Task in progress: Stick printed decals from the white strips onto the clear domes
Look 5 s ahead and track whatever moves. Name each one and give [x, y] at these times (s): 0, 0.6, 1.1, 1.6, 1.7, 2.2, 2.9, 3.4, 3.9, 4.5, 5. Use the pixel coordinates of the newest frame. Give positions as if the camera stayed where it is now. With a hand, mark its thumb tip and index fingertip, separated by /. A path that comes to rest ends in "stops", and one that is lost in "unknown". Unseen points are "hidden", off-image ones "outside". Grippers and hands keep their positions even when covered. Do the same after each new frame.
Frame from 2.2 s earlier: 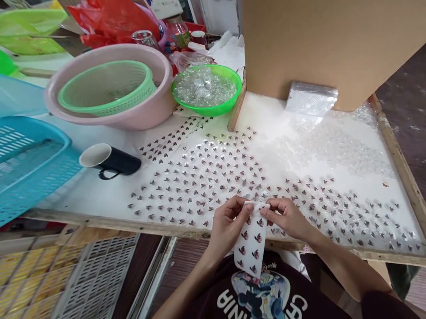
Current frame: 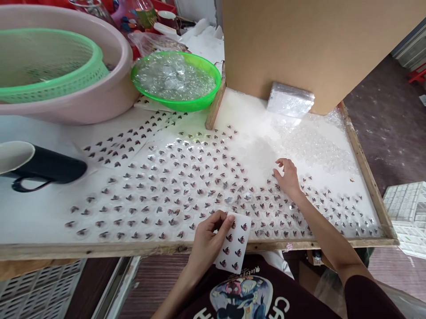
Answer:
left hand: [233, 217]/[224, 231] [232, 215]/[224, 231] [229, 211]/[224, 228] [234, 213]/[231, 222] [233, 212]/[230, 223] [238, 213]/[233, 226] [234, 214]/[227, 226] [233, 215]/[227, 228] [234, 215]/[228, 227] [233, 213]/[227, 226] [237, 212]/[234, 222]
right hand: [275, 171]/[275, 165] [268, 173]/[267, 174] [248, 197]/[249, 195] [245, 213]/[243, 210] [247, 214]/[245, 212] [245, 203]/[251, 184] [280, 165]/[284, 155] [282, 170]/[285, 158] [290, 160]/[289, 162] [288, 168]/[289, 168] [240, 219]/[243, 214]

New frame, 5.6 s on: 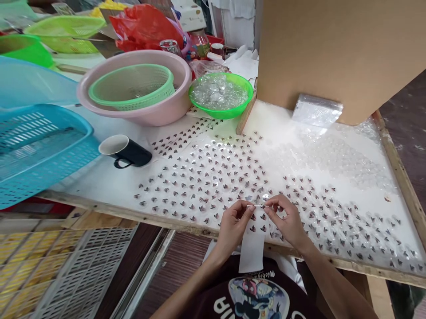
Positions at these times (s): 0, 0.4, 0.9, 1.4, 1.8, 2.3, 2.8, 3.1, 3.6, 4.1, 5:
white strip of printed decals: [253, 241] [253, 250] [248, 252] [248, 248] [247, 246] [246, 247] [245, 246] [244, 244] [244, 243] [248, 238] [245, 241]
left hand: [254, 208]/[254, 211] [258, 210]/[252, 222] [262, 217]/[253, 228] [260, 215]/[251, 227] [260, 213]/[252, 225] [257, 215]/[249, 226] [257, 214]/[248, 226] [252, 210]/[244, 222] [253, 209]/[250, 221] [253, 209]/[247, 222] [253, 209]/[244, 223]
right hand: [267, 208]/[265, 207] [269, 207]/[268, 200] [279, 193]/[282, 185] [292, 168]/[293, 160] [290, 170]/[290, 160] [286, 167]/[286, 169] [282, 170]/[281, 170] [281, 173]/[281, 174] [263, 210]/[265, 206] [265, 209]/[266, 207] [262, 203]/[263, 192]

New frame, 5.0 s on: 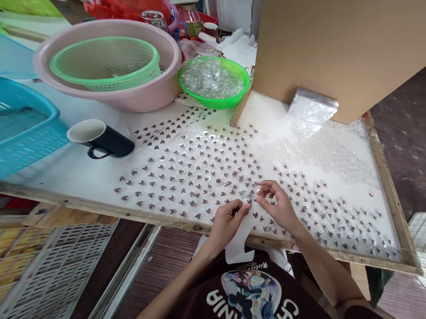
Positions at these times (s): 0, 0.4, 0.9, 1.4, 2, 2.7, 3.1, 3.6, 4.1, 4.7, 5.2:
white strip of printed decals: [240, 237] [237, 239] [231, 239] [230, 238] [230, 234] [227, 235] [233, 234] [238, 233] [243, 226] stops
left hand: [248, 205]/[238, 219] [247, 205]/[237, 218] [241, 205]/[232, 219] [240, 204]/[232, 218] [240, 202]/[231, 216] [234, 199]/[226, 214] [239, 200]/[238, 200] [240, 201]/[236, 210] stops
right hand: [258, 199]/[258, 188] [260, 189]/[266, 178] [270, 160]/[275, 151] [268, 162]/[268, 154] [262, 158]/[262, 160] [257, 172]/[255, 174] [248, 200]/[250, 205] [255, 192]/[256, 189] [286, 160]/[296, 152] [290, 161]/[292, 151] [285, 156]/[285, 158]

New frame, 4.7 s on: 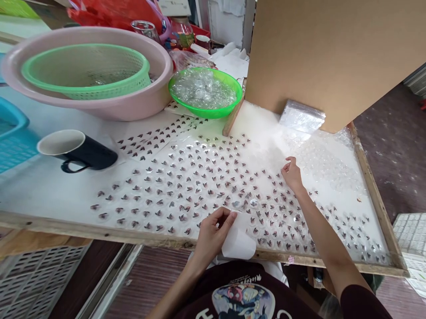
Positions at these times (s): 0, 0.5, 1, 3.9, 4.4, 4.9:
white strip of printed decals: [155, 138] [155, 138] [155, 138] [163, 135] stops
left hand: [235, 214]/[231, 224] [235, 214]/[231, 225] [235, 214]/[231, 225] [148, 156]/[143, 150] [149, 157]/[146, 152] [140, 150]/[146, 150]
right hand: [283, 170]/[285, 160] [279, 165]/[278, 166] [276, 168]/[276, 167] unknown

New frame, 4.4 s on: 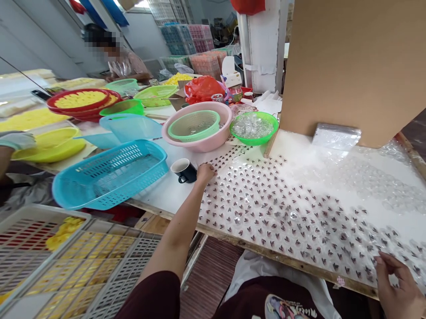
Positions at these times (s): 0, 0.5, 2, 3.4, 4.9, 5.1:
white strip of printed decals: [226, 158] [227, 159] [313, 236] [277, 217] [273, 206] [272, 206]
left hand: [216, 173]/[214, 170] [213, 168]/[215, 168] [287, 226]/[286, 210] [278, 207]/[272, 218] [271, 206]/[267, 217] [270, 206]/[265, 217]
right hand: [379, 260]/[381, 253] [346, 247]/[347, 241] [297, 233]/[293, 227] [282, 204]/[285, 194] [298, 174]/[297, 176] [297, 176]/[296, 176]

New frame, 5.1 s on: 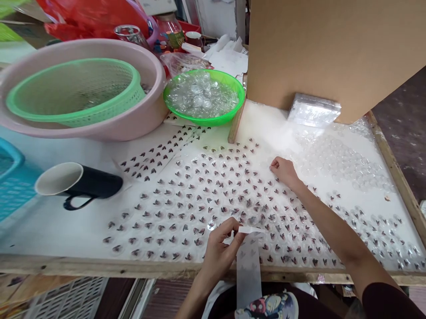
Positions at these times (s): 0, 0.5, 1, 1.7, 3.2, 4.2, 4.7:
white strip of printed decals: [248, 263] [248, 268] [255, 265] [247, 257] [243, 250] stops
left hand: [243, 227]/[238, 243] [242, 230]/[237, 245] [249, 226]/[246, 228] [249, 225]/[248, 231] [245, 220]/[241, 235] [244, 221]/[239, 236] [243, 224]/[239, 239]
right hand: [272, 167]/[271, 167] [274, 174]/[272, 176] [251, 240]/[243, 221] [259, 227]/[260, 223] [266, 164]/[262, 154] [272, 158]/[272, 158] [269, 163]/[268, 166]

